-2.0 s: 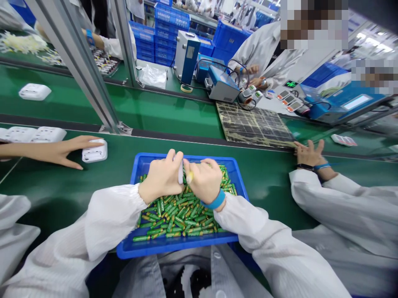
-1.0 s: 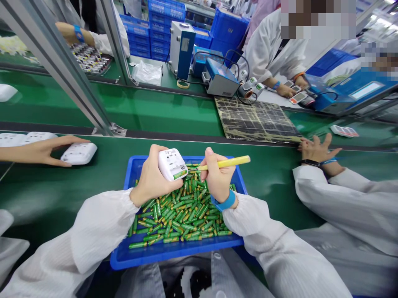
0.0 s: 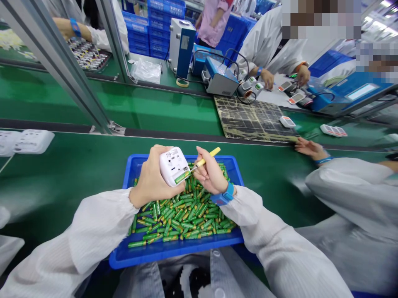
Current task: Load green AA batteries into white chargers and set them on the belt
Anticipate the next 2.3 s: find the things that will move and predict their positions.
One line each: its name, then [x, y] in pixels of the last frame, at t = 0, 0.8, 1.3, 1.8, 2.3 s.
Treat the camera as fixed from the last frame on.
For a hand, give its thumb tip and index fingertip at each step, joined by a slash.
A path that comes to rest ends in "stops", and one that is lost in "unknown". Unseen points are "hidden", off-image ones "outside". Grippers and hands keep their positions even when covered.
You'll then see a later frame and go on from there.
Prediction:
yellow-handled pry tool: [206, 159] [198, 165] [198, 167] [211, 147] [243, 141]
white charger device: [175, 166] [93, 152] hidden hidden hidden
left hand: [181, 179]/[170, 150] [99, 162]/[92, 142] unknown
right hand: [197, 144]/[200, 160] [185, 159]/[194, 167] [186, 161]/[193, 168] [199, 138]/[208, 148] [237, 129]/[236, 139]

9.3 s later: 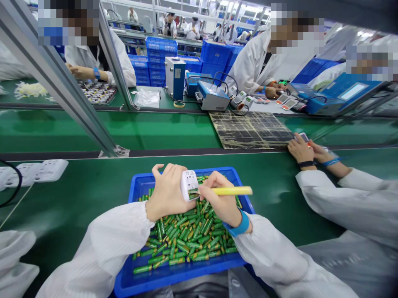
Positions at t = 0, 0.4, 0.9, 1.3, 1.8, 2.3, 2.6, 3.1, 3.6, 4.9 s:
yellow-handled pry tool: [225, 191] [231, 187] [225, 192] [232, 184] [236, 185] [218, 179] [218, 177] [212, 179] [217, 169] [186, 182]
white charger device: [189, 185] [189, 185] [190, 187] [190, 188] [187, 182] [190, 185] [162, 161] [98, 170] hidden hidden
white charger device: hidden hidden hidden hidden hidden hidden hidden hidden [236, 159] [185, 177]
left hand: [193, 196]/[187, 175] [191, 195]/[185, 176] [192, 195]/[186, 178] [190, 198]/[186, 178] [192, 195]/[183, 173] [190, 195]/[188, 175] [159, 173]/[156, 153] [104, 167]/[91, 170] [150, 162]/[154, 157] unknown
right hand: [198, 187]/[207, 193] [206, 184]/[214, 189] [197, 190]/[206, 194] [211, 181]/[219, 189] [210, 182]/[220, 187] [205, 178]/[214, 180] [207, 173]/[216, 177] [204, 175]/[214, 180] [206, 163]/[209, 168] [176, 185]/[175, 178]

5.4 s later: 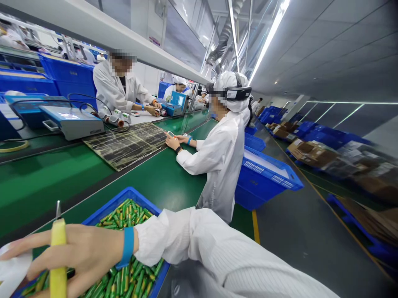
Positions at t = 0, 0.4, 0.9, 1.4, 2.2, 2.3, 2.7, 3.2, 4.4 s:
yellow-handled pry tool: [78, 238] [97, 209] [89, 231] [97, 234] [109, 227] [109, 228] [82, 236] [85, 237] [108, 197]
white charger device: [15, 286] [25, 275] [40, 290] [42, 291] outside outside [40, 291] outside hidden

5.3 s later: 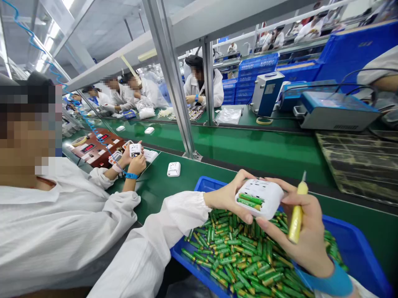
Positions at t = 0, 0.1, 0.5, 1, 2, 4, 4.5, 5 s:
yellow-handled pry tool: [298, 211] [291, 203] [319, 202] [300, 217] [289, 217] [314, 205] [323, 209] [332, 213]
white charger device: [259, 198] [251, 191] [252, 193] [252, 194] [251, 197] hidden hidden [243, 184]
left hand: [255, 229]/[254, 185] [257, 220]/[248, 178] [251, 209]/[254, 180] [251, 210]/[252, 184] [247, 209]/[250, 187] unknown
right hand: [255, 217]/[283, 203] [257, 211]/[275, 196] [286, 187]/[287, 191] [263, 202]/[274, 211] [266, 207]/[275, 217] [272, 190]/[289, 203] unknown

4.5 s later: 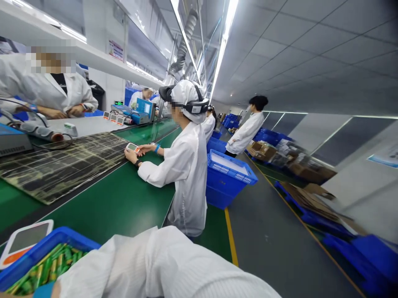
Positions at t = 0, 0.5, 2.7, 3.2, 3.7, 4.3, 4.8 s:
white charger device: [26, 242] [26, 242] hidden hidden outside outside hidden

